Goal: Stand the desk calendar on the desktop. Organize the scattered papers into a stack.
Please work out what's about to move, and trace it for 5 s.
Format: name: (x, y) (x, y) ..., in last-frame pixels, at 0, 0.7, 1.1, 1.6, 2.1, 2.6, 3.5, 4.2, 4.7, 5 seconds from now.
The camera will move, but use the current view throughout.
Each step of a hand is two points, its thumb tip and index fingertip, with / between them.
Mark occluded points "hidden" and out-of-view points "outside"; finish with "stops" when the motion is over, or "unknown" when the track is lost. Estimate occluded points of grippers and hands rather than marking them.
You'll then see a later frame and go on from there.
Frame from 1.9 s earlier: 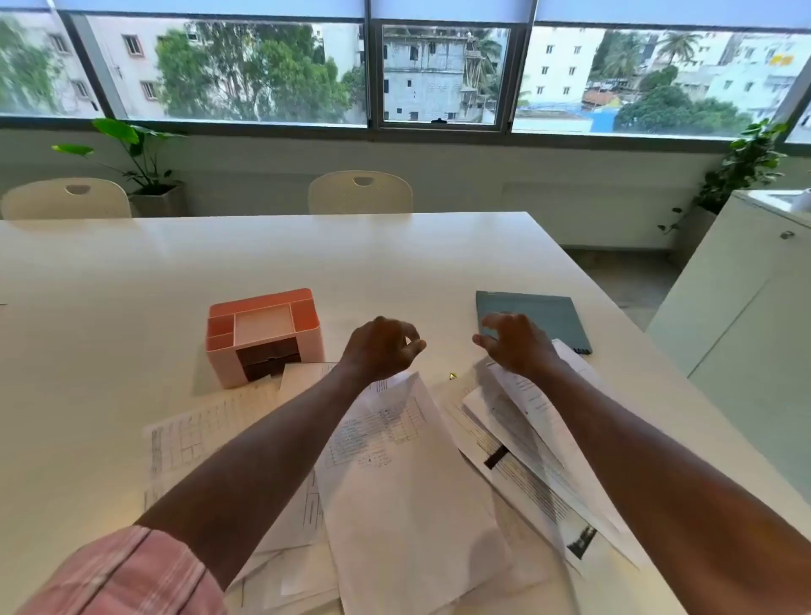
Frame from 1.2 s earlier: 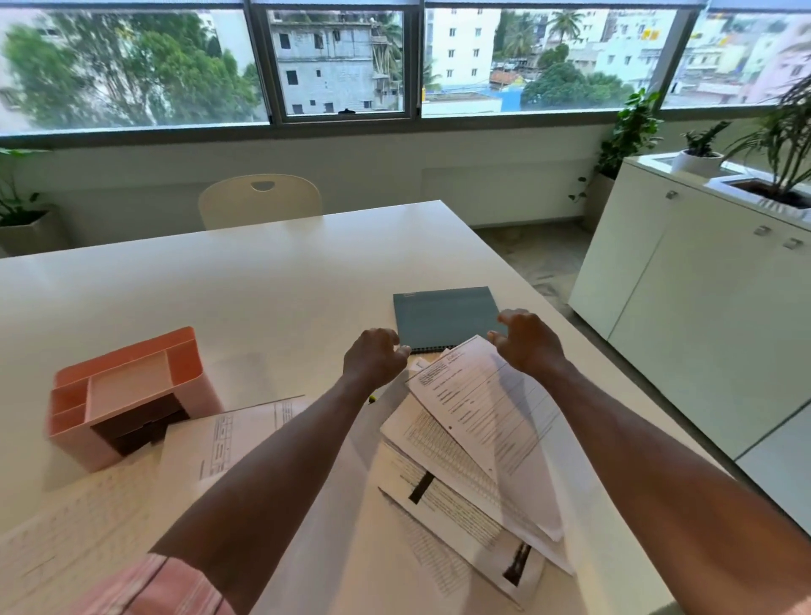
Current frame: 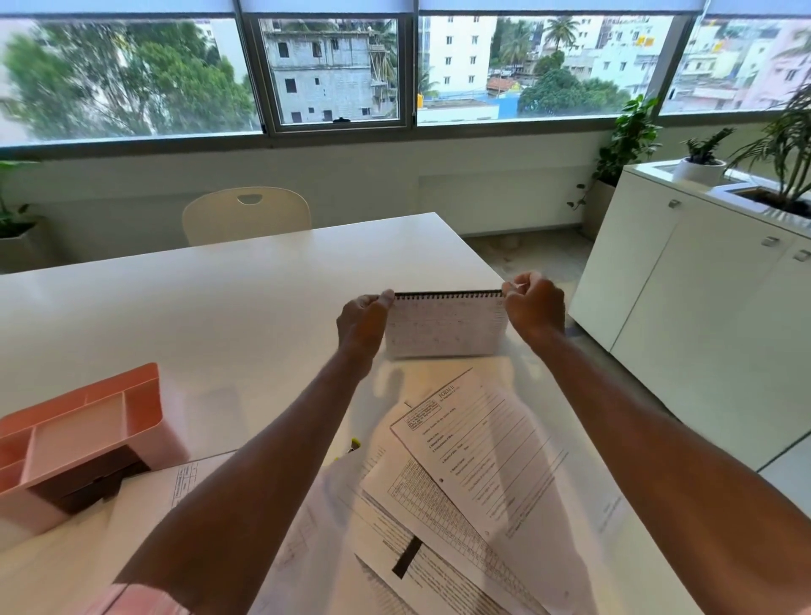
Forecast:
spiral desk calendar: (446, 323) (446, 301) (445, 305) (446, 307) (446, 308) (447, 311) (441, 319) stops
left hand: (387, 292)/(395, 307) (393, 282)/(402, 276) (388, 276)/(397, 268) (397, 302)/(400, 321) (396, 309)/(398, 323) (397, 318)/(402, 331) (397, 327)/(361, 315) (372, 443)/(337, 373) (313, 539)/(293, 475) outside/(285, 527)
right hand: (508, 282)/(515, 282) (504, 261)/(511, 262) (502, 256)/(516, 264) (496, 290)/(480, 317) (494, 290)/(476, 303) (494, 300)/(475, 318) (506, 321)/(495, 337) (435, 447)/(469, 376) (370, 605)/(418, 466) outside/(409, 488)

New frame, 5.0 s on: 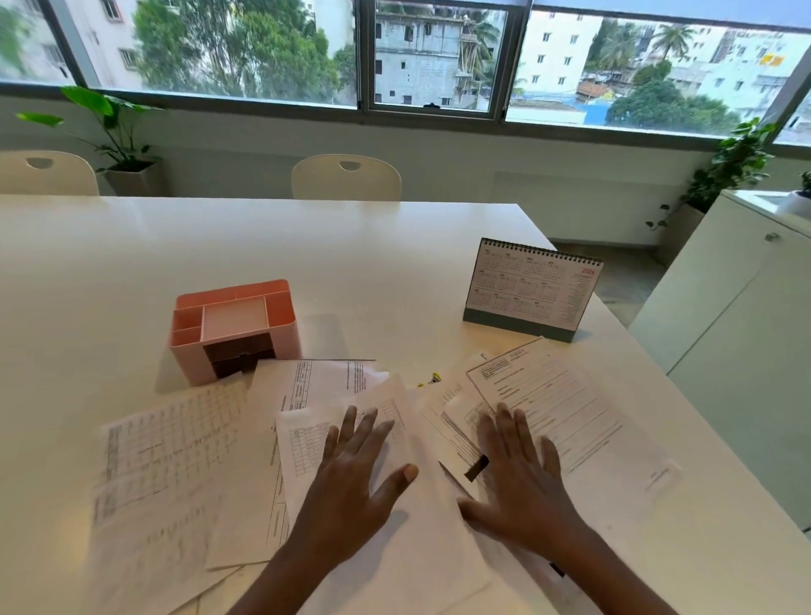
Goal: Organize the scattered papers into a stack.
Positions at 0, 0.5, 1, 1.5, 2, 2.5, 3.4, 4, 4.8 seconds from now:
stack of printed forms: (568, 422) (552, 425) (518, 448) (525, 433) (519, 410) (406, 495) (493, 476) (494, 473) (489, 460)
sheet with small printed table: (399, 520) (399, 520) (399, 520) (399, 520) (399, 520) (292, 449) hidden hidden hidden
sheet with sideways printed text: (269, 437) (269, 437) (269, 437) (269, 437) (269, 437) (269, 437) (317, 453) (332, 458) (347, 457)
left hand: (413, 466)/(392, 413) (434, 529)/(413, 461) (473, 559)/(448, 490) (465, 560)/(436, 502) (425, 471)/(416, 434) (350, 499)/(326, 449) (300, 488)/(271, 456) (296, 493)/(249, 449) (330, 492)/(274, 438)
right hand: (449, 500)/(488, 411) (564, 393)/(610, 382) (539, 415)/(572, 386) (560, 417)/(562, 409) (552, 396)/(548, 385) (437, 467)/(443, 448) (516, 454)/(527, 427) (522, 447)/(522, 432) (518, 437)/(523, 425)

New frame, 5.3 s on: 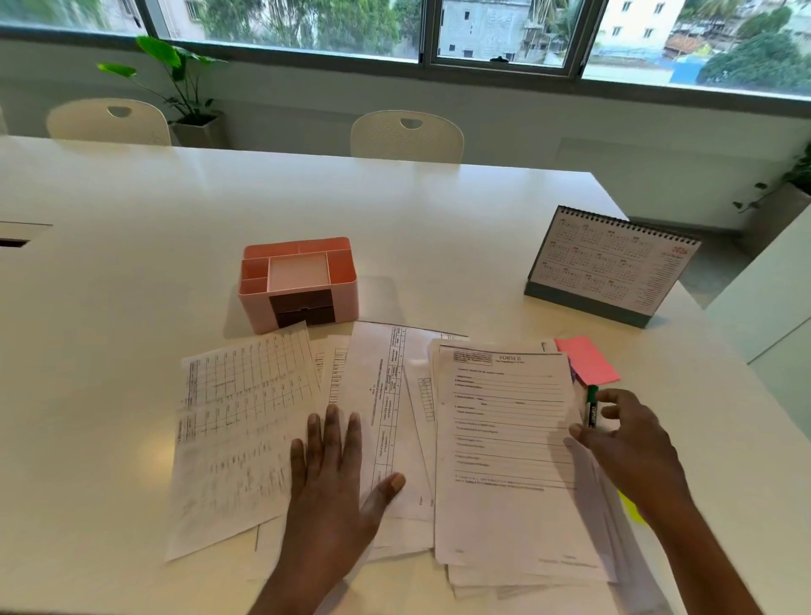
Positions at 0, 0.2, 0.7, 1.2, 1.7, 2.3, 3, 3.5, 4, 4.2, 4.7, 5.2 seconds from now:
stack of printed forms: (513, 457) (514, 456) (495, 437) (434, 427) (419, 424) (423, 424) (505, 363) (380, 410) (358, 432) (354, 433) (342, 445) (339, 415)
sheet with sideways printed text: (393, 418) (388, 418) (379, 388) (344, 361) (344, 361) (344, 361) hidden hidden hidden hidden hidden hidden
sheet with large printed grid: (245, 437) (245, 437) (245, 437) (245, 437) (245, 437) (245, 437) (245, 437) (245, 437) (207, 404) (212, 401) hidden hidden
left hand: (398, 476)/(347, 409) (402, 476)/(353, 411) (416, 485)/(367, 415) (389, 469)/(340, 404) (382, 469)/(330, 408) (380, 468)/(330, 408) (378, 460)/(329, 403) (233, 424)/(220, 397) (276, 445)/(234, 410) (288, 445)/(248, 410) (289, 441)/(265, 403) (285, 432)/(239, 404)
right hand: (571, 429)/(594, 401) (558, 433)/(589, 407) (542, 420)/(547, 404) (471, 414)/(489, 387) (444, 404)/(468, 371) (451, 406)/(471, 385) (536, 370)/(534, 334) (410, 407)/(410, 378) (396, 393)/(418, 378) (388, 392)/(407, 377) (369, 402)/(402, 352) (374, 402)/(374, 362)

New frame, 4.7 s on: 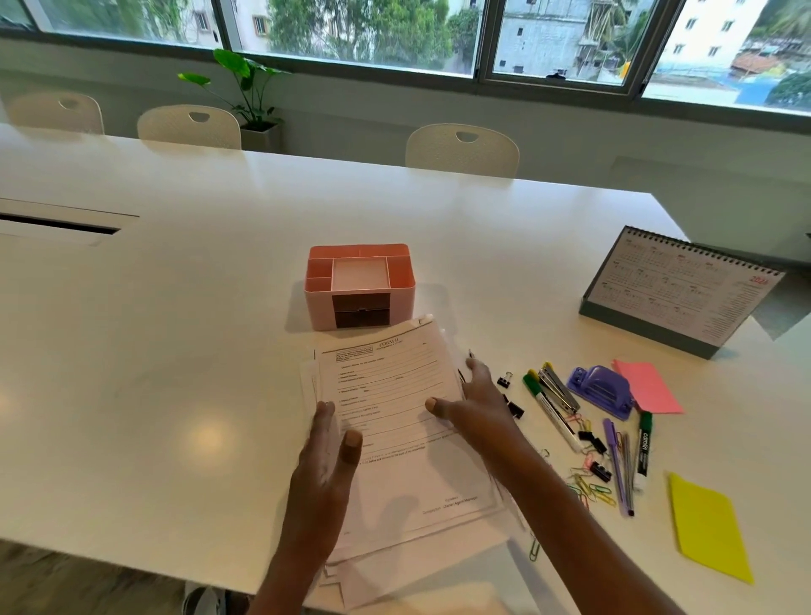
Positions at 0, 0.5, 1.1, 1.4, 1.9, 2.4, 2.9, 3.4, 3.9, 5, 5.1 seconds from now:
stack of printed forms: (399, 444) (399, 414) (551, 325) (582, 375) (589, 380) (597, 394) (586, 392) (580, 378) (544, 333) (542, 256) (534, 257)
left hand: (356, 433)/(329, 395) (350, 424)/(306, 393) (454, 368)/(455, 345) (509, 377)/(496, 349) (525, 381)/(502, 350) (537, 388)/(516, 347) (516, 386)/(515, 360) (511, 391)/(511, 364) (485, 360)/(481, 336) (471, 262)/(466, 251) (469, 263)/(462, 251)
right hand: (426, 406)/(459, 359) (435, 406)/(435, 366) (597, 380)/(607, 339) (605, 420)/(619, 369) (626, 416)/(639, 365) (621, 423)/(647, 371) (618, 421)/(632, 386) (598, 423)/(613, 388) (613, 419)/(620, 390) (601, 281)/(621, 254) (588, 284)/(607, 263)

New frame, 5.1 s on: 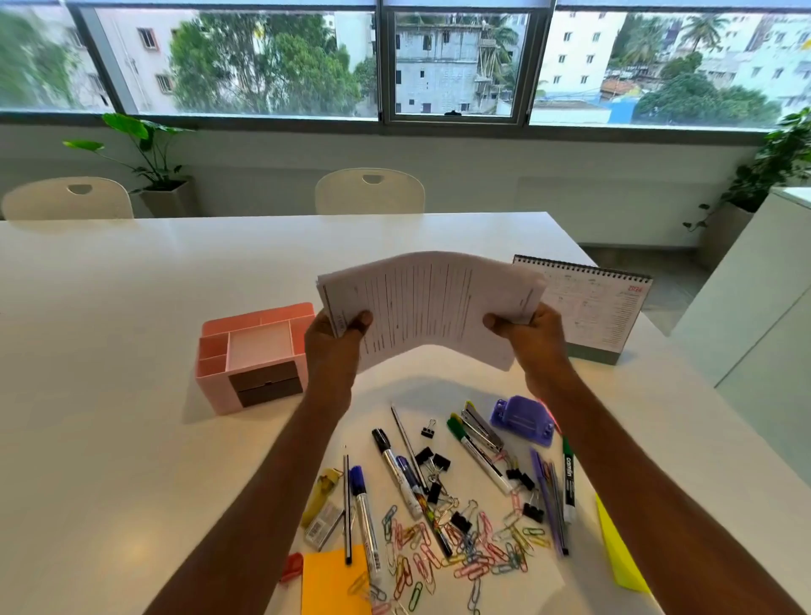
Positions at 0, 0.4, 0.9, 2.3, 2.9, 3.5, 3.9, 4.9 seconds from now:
stack of printed forms: (428, 304) (432, 330) (430, 328) (431, 302) (431, 304) (424, 296) (409, 292) (425, 335)
left hand: (366, 319)/(357, 308) (375, 336)/(366, 327) (370, 337)/(365, 326) (387, 310)/(386, 307) (395, 335)/(388, 325) (391, 340)/(384, 326) (381, 322)/(373, 311) (387, 370)/(391, 356)
right hand: (484, 322)/(496, 300) (476, 345)/(491, 326) (474, 347)/(488, 327) (462, 317)/(474, 302) (455, 340)/(470, 324) (450, 347)/(460, 330) (465, 349)/(469, 343) (480, 365)/(479, 356)

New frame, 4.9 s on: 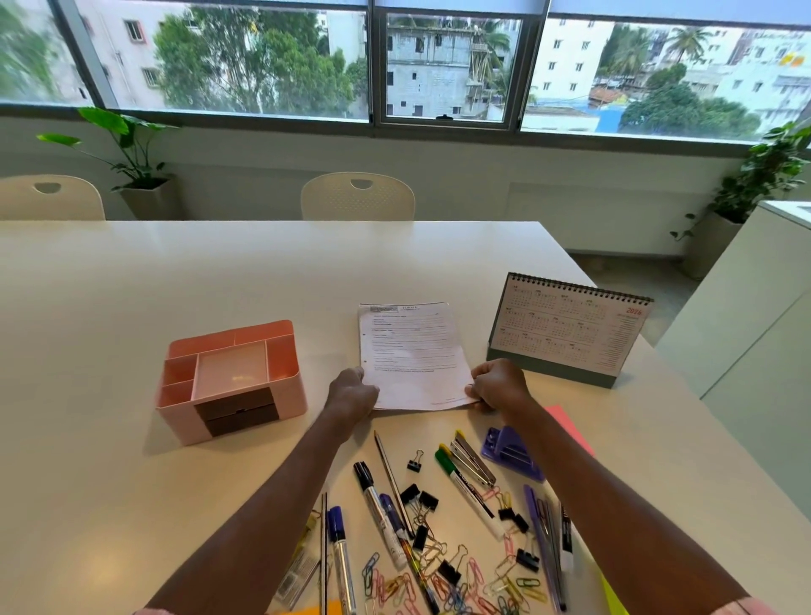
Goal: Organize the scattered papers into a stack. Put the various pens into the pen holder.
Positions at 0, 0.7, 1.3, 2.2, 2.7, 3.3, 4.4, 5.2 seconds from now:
blue-capped marker: (341, 558) (341, 558) (341, 558) (341, 558) (341, 558) (338, 565) (326, 522) (334, 517)
dark striped pencil: (323, 552) (323, 552) (323, 552) (323, 552) (323, 552) (326, 578) (316, 560) (300, 526)
black-capped marker: (379, 512) (379, 512) (379, 512) (379, 512) (379, 512) (379, 512) (370, 503) (338, 513)
left hand: (370, 395)/(375, 379) (371, 393)/(369, 378) (372, 395)/(360, 396) (260, 487)/(243, 446) (292, 528)/(287, 486) (309, 529)/(313, 499) (338, 535)/(329, 505) (349, 532)/(351, 517)
right hand: (470, 389)/(469, 380) (475, 391)/(470, 376) (477, 372)/(477, 381) (431, 491)/(424, 461) (321, 609)/(334, 551) (333, 594)/(342, 561) (382, 545)/(387, 520) (368, 550)/(364, 531)

